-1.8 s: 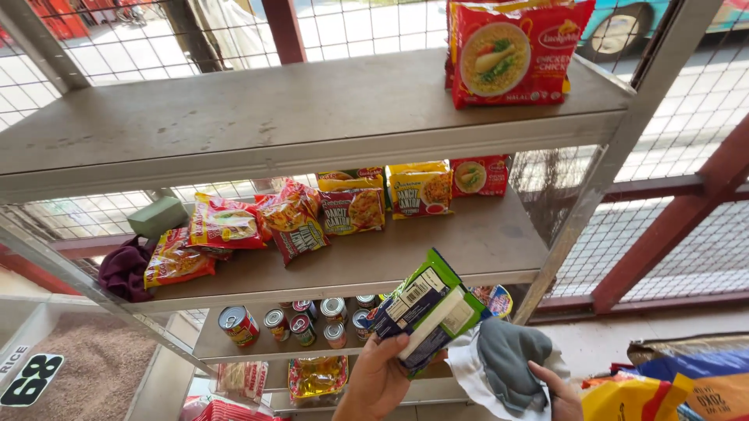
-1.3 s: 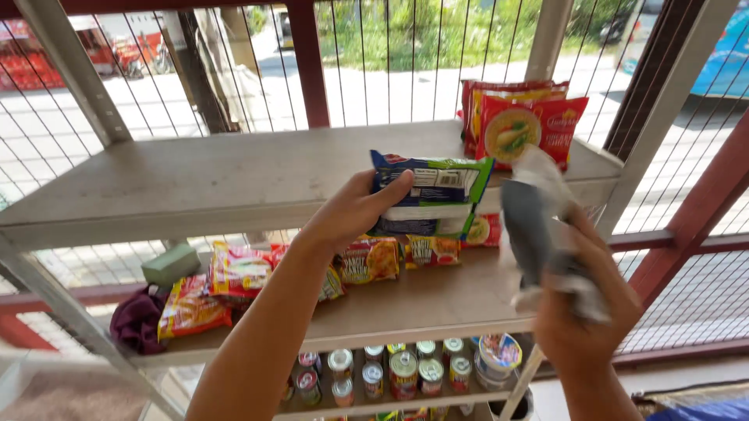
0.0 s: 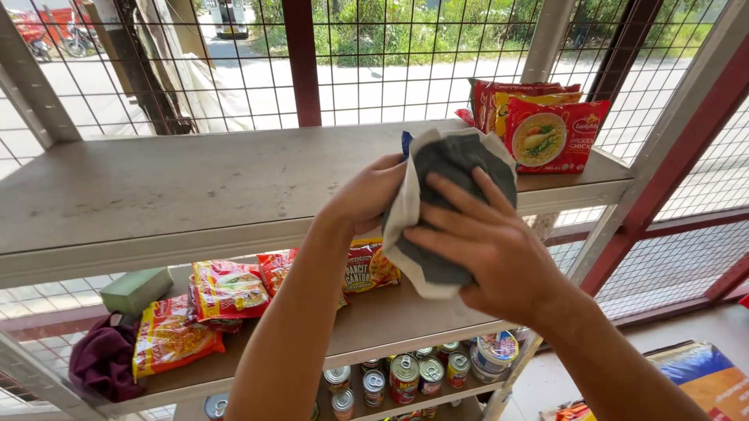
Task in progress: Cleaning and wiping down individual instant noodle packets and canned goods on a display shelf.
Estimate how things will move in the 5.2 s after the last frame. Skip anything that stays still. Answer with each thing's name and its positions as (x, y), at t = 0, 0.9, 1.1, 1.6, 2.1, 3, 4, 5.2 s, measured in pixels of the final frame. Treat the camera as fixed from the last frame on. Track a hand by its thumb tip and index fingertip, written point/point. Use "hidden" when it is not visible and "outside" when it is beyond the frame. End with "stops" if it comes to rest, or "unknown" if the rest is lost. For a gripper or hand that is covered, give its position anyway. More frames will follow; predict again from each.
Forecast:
blue and green noodle packet: (406, 145) (457, 172) (435, 185) (444, 192) (443, 195) (449, 197) (445, 193) (420, 98)
gray and white cloth: (451, 205) (446, 234) (523, 213) (480, 297) (613, 132) (586, 154) (555, 162) hidden
left hand: (421, 167)/(433, 169) (421, 146)/(430, 169) (418, 144)/(429, 167) (427, 149)/(436, 170) (426, 151)/(436, 174) (433, 151)/(440, 175) (430, 151)/(441, 175) (421, 119)/(416, 92)
right hand: (456, 270)/(416, 236) (452, 280)/(452, 286) (526, 250)/(520, 246) (484, 319)/(472, 302) (615, 162)/(628, 114) (564, 194)/(584, 148) (528, 198)/(528, 178) unknown

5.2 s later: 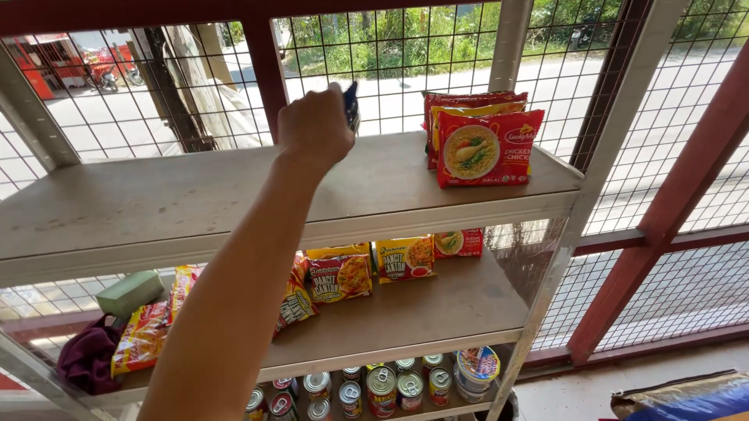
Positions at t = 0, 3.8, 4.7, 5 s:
blue and green noodle packet: (351, 108) (358, 132) stops
dark red Pancit Canton packet: (339, 278) (341, 268) (333, 299) (313, 208)
left hand: (340, 129)/(336, 102) (325, 282)/(329, 263) (314, 309)/(321, 291) (289, 217)/(303, 205)

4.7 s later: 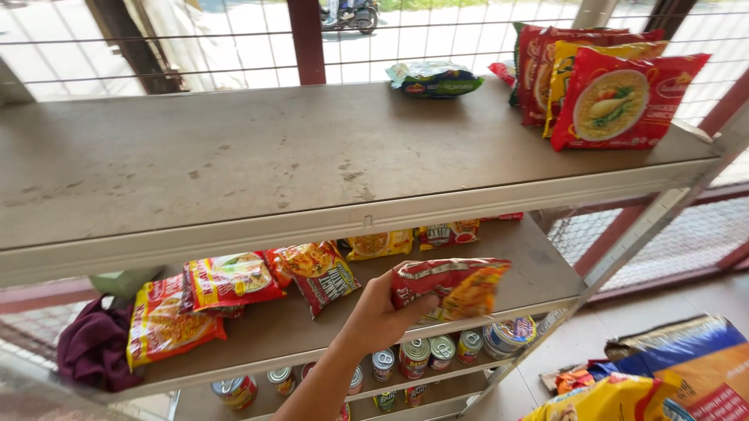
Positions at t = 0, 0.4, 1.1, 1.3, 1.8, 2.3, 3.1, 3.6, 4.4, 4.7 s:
gray and white cloth: hidden (630, 336) (566, 168) (633, 146) (607, 161) (654, 129) (520, 263) (613, 154) (540, 190) (491, 259)
dark red Pancit Canton packet: (451, 289) (491, 187) (477, 146) (492, 159) (480, 168) (481, 171) (492, 144) (474, 156) (450, 134) (500, 133)
left hand: (432, 302)/(434, 279) (468, 202)/(462, 180) (470, 130)/(470, 138) (478, 140)/(477, 148) (468, 138)/(472, 157) (478, 137)/(480, 149) (467, 119)/(477, 137) (458, 110)/(469, 122) stops

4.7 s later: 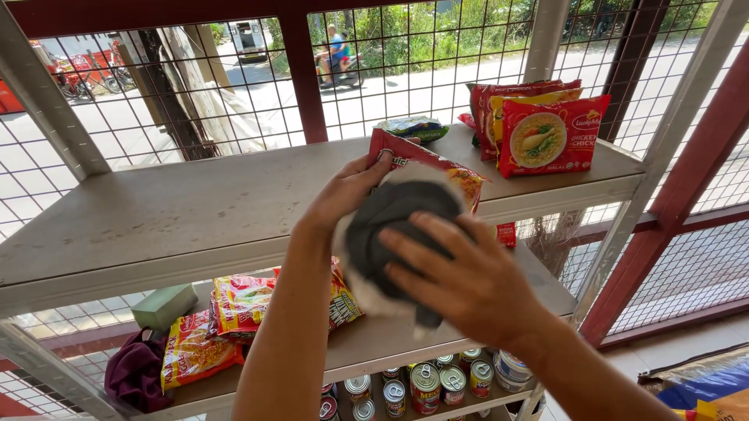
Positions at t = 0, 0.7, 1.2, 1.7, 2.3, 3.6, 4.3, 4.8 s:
gray and white cloth: (400, 246) (397, 240) (471, 174) (518, 167) (402, 255) (516, 136) (521, 160) (380, 291)
dark red Pancit Canton packet: (421, 166) (420, 162) (406, 187) (415, 190) (414, 170) (410, 184) stops
left hand: (385, 155)/(403, 162) (384, 151)/(400, 155) (384, 151)/(403, 160) (383, 151)/(401, 160) (375, 150)/(395, 155) (382, 147)/(397, 152) (379, 145)/(399, 144) (377, 150)/(389, 158)
right hand: (403, 279)/(389, 267) (403, 284)/(384, 261) (469, 212)/(466, 170) (512, 190)/(515, 177) (390, 316)/(375, 292) (507, 166)/(504, 136) (524, 175)/(522, 147) (358, 339)/(345, 319)

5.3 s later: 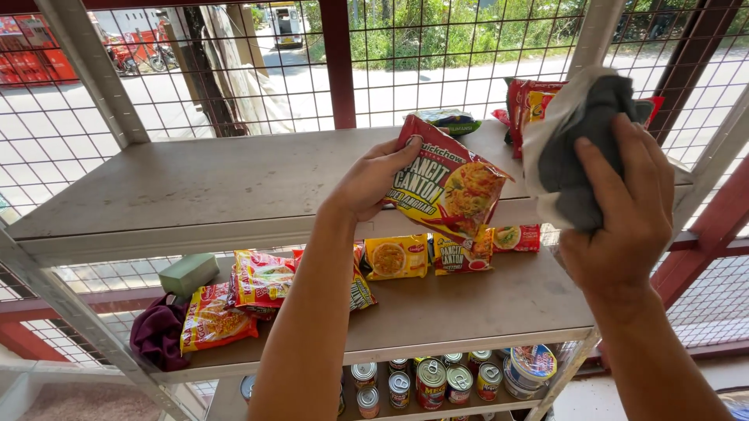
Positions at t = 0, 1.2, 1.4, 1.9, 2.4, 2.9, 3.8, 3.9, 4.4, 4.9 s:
gray and white cloth: (579, 150) (457, 226) (426, 257) (589, 155) (452, 231) (477, 205) (462, 221) (429, 260) (558, 155) (434, 247)
dark red Pancit Canton packet: (447, 181) (427, 153) (450, 174) (449, 183) (435, 148) (420, 166) (433, 148) (455, 175) (446, 179) (462, 167)
right hand: (572, 181)/(580, 145) (443, 270)/(435, 234) (417, 312)/(403, 290) (552, 182)/(562, 151) (434, 267)/(425, 247) (464, 247)/(457, 200) (448, 257)/(446, 230) (419, 299)/(412, 283) (535, 184)/(555, 143) (438, 295)/(420, 270)

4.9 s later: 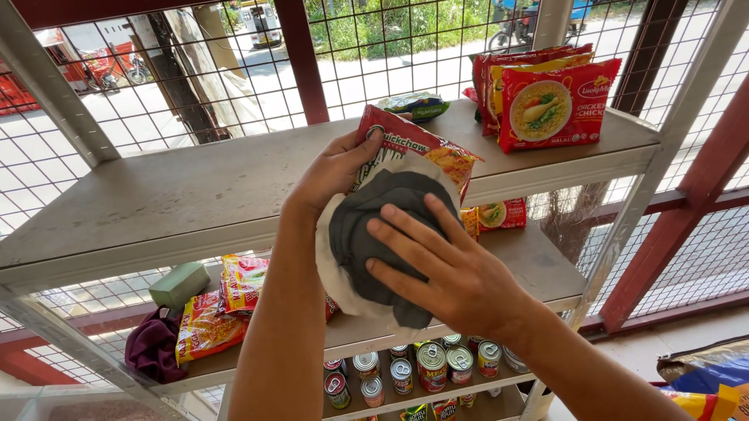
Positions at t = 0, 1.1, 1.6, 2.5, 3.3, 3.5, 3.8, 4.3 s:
gray and white cloth: (386, 240) (424, 186) (379, 235) (374, 235) (422, 169) (396, 286) (438, 157) (428, 156)
dark red Pancit Canton packet: (415, 154) (372, 139) (416, 151) (417, 149) (373, 115) (408, 170) (366, 149) (367, 133)
right hand: (394, 287)/(374, 264) (432, 220)/(407, 188) (400, 263)/(369, 245) (390, 264)/(364, 242) (425, 211)/(404, 156) (410, 311)/(385, 287) (432, 195)/(424, 134) (430, 202)/(406, 149)

